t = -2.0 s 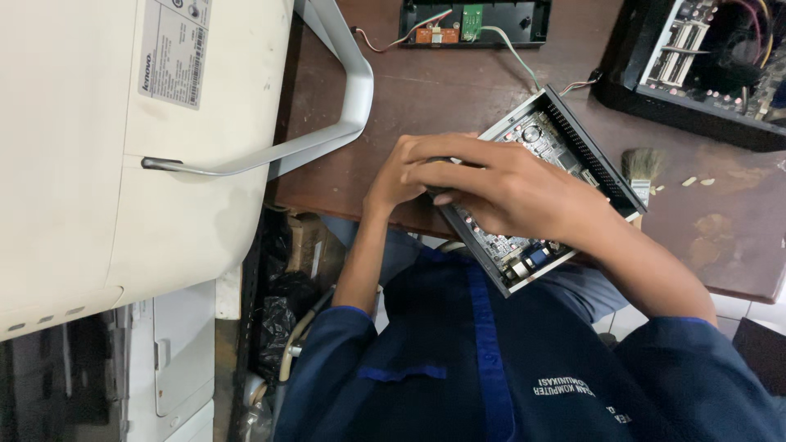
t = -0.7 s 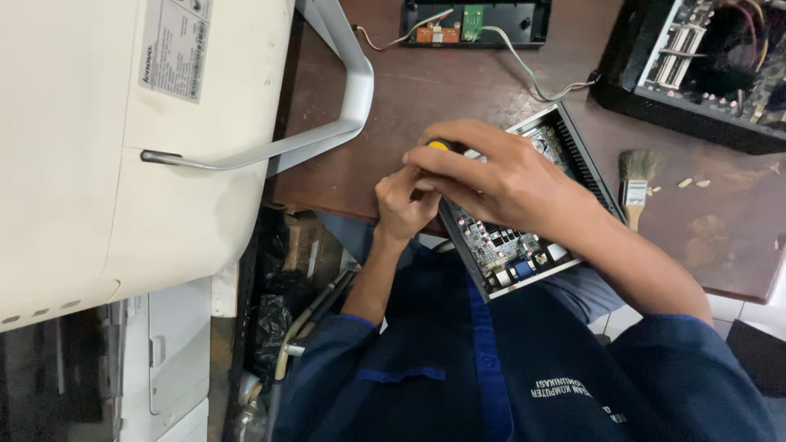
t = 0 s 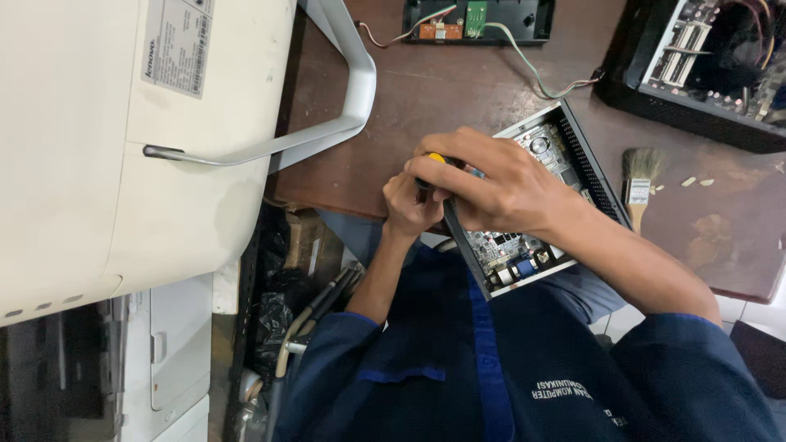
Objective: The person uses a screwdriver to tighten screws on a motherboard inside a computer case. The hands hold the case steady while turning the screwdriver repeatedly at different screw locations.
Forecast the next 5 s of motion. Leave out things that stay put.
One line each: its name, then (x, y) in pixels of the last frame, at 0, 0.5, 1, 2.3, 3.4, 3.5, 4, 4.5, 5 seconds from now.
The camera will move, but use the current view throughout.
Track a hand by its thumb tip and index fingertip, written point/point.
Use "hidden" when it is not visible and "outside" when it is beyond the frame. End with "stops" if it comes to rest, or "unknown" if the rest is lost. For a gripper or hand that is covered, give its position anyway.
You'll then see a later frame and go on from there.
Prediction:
yellow and black screwdriver: (435, 165) (433, 152) (438, 151) (436, 162) (443, 173) (443, 172) (439, 181) (438, 172) (432, 165)
left hand: (439, 184)/(429, 174) (443, 170)/(433, 184) (444, 173)/(430, 188) (439, 166)/(430, 190) (436, 172)/(444, 157) (457, 178)/(448, 158) (448, 184)/(445, 166) (452, 183)/(451, 185) (431, 172)/(434, 196)
right hand: (466, 162)/(414, 167) (434, 169)/(415, 159) (425, 178)/(410, 160) (441, 182)/(410, 165) (462, 185)/(420, 180) (443, 189)/(428, 173) (451, 184)/(422, 185) (435, 176)/(418, 165) (452, 173)/(419, 153)

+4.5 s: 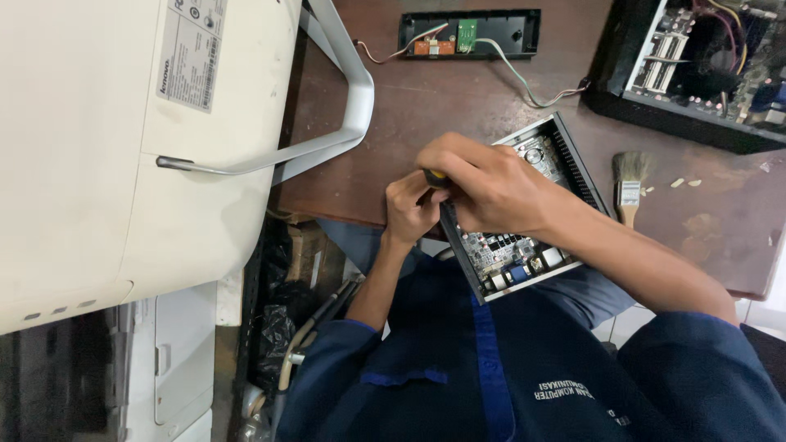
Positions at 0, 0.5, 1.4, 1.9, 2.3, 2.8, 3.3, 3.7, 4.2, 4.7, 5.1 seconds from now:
yellow and black screwdriver: (435, 178) (429, 172) (430, 177) (426, 178) (425, 168) (435, 176) (428, 167) (430, 160) (432, 157) (436, 151) (424, 164)
left hand: (448, 189)/(447, 192) (428, 180)/(432, 202) (431, 181)/(435, 192) (423, 186)/(437, 193) (435, 189)/(454, 162) (426, 181)/(436, 188) (427, 175)/(440, 186) (427, 177)/(451, 168) (422, 181)/(446, 167) (423, 179)/(443, 173) (424, 187)/(424, 202)
right hand: (432, 181)/(415, 170) (448, 178)/(416, 159) (432, 177)/(404, 175) (417, 181)/(404, 171) (423, 199)/(392, 170) (427, 181)/(413, 189) (417, 178)/(397, 165) (476, 181)/(432, 185) (467, 198)/(425, 175) (458, 189)/(435, 170) (448, 194)/(418, 171)

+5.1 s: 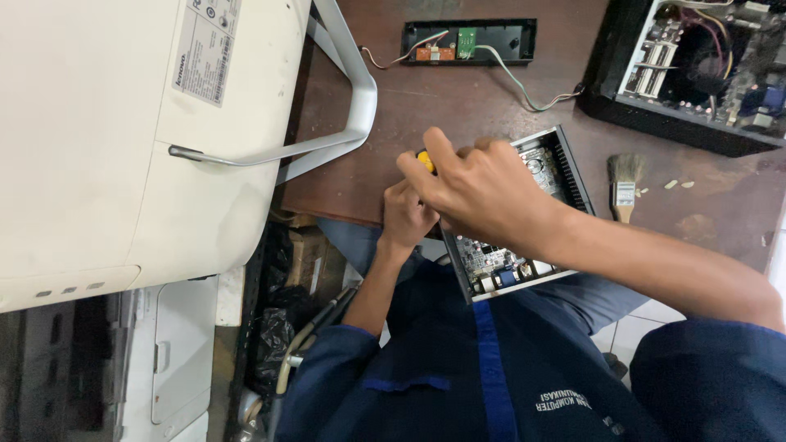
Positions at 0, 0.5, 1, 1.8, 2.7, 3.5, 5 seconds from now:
yellow and black screwdriver: (425, 162) (430, 158) hidden hidden (434, 148) hidden (428, 147)
left hand: (425, 187)/(425, 201) (435, 181)/(431, 197) (426, 184)/(433, 193) (430, 172)/(435, 189) (433, 172)/(442, 183) (424, 179)/(434, 184) (426, 178)/(443, 165)
right hand: (448, 188)/(419, 165) (446, 189)/(431, 161) (427, 179)/(442, 158) (466, 172)/(434, 152) (482, 170)/(444, 164) (439, 173)/(444, 156) (446, 176)/(435, 148)

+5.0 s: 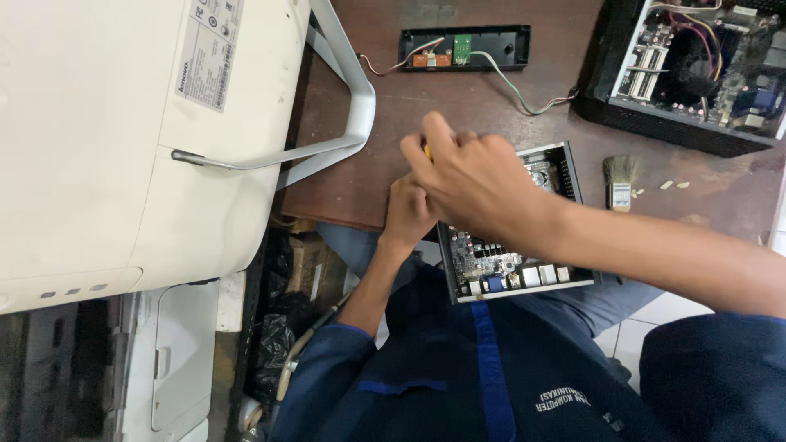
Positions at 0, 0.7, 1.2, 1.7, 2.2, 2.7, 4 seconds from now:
yellow and black screwdriver: (427, 150) (441, 150) (435, 157) (438, 159) (451, 148) (467, 134) (451, 149)
left hand: (426, 181)/(442, 168) (431, 183)/(439, 192) (428, 181)/(440, 187) (425, 185)/(442, 185) (435, 172)/(446, 152) (451, 169)/(448, 161) (453, 171)/(451, 183)
right hand: (445, 178)/(433, 150) (449, 175)/(448, 167) (483, 172)/(436, 166) (470, 185)/(462, 172) (438, 153)/(454, 137) (436, 177)/(439, 171) (449, 171)/(441, 168)

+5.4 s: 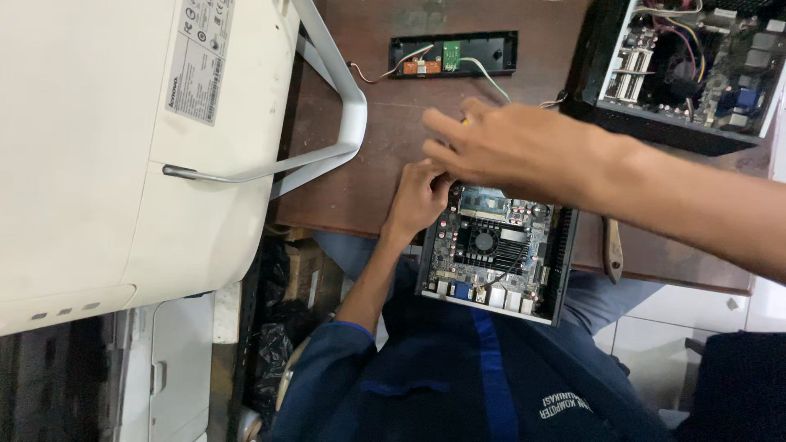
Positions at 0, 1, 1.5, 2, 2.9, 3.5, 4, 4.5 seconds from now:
yellow and black screwdriver: (465, 124) hidden hidden hidden hidden hidden hidden (464, 163)
left hand: (448, 170)/(460, 178) (439, 180)/(455, 182) (447, 174)/(448, 189) (450, 179)/(462, 189) (455, 174)/(451, 184) (462, 177)/(469, 186) (458, 178)/(459, 188) (459, 170)/(470, 179)
right hand: (485, 160)/(457, 148) (471, 177)/(465, 176) (494, 176)/(459, 152) (479, 166)/(490, 169) (481, 164)/(480, 172) (472, 208)/(489, 185) (472, 174)/(479, 185) (449, 194)/(461, 160)

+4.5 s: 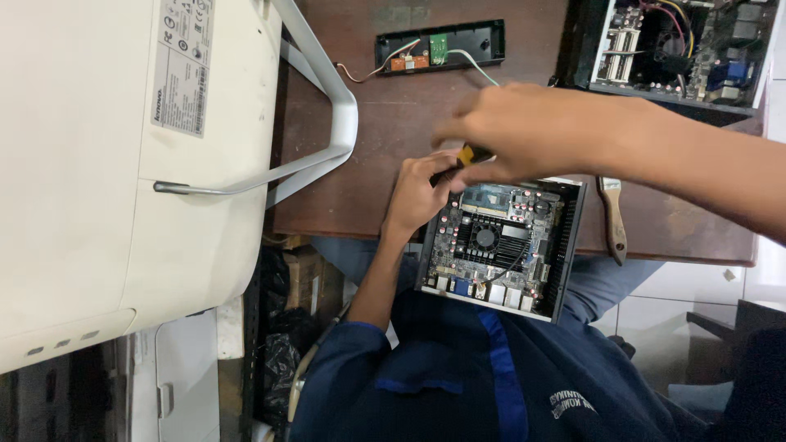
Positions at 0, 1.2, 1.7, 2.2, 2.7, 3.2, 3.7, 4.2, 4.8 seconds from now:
left hand: (458, 165)/(470, 173) (454, 165)/(467, 177) (448, 167)/(453, 183) (469, 203)/(443, 164) (483, 261)/(438, 241) (479, 260)/(435, 241) (479, 258)/(441, 253) stops
right hand: (452, 189)/(461, 154) (487, 173)/(479, 173) (485, 159)/(460, 168) (523, 158)/(447, 164) (524, 159)/(460, 166) (516, 163)/(475, 159) (523, 170)/(469, 170) (493, 166)/(454, 156) (478, 159)/(455, 140)

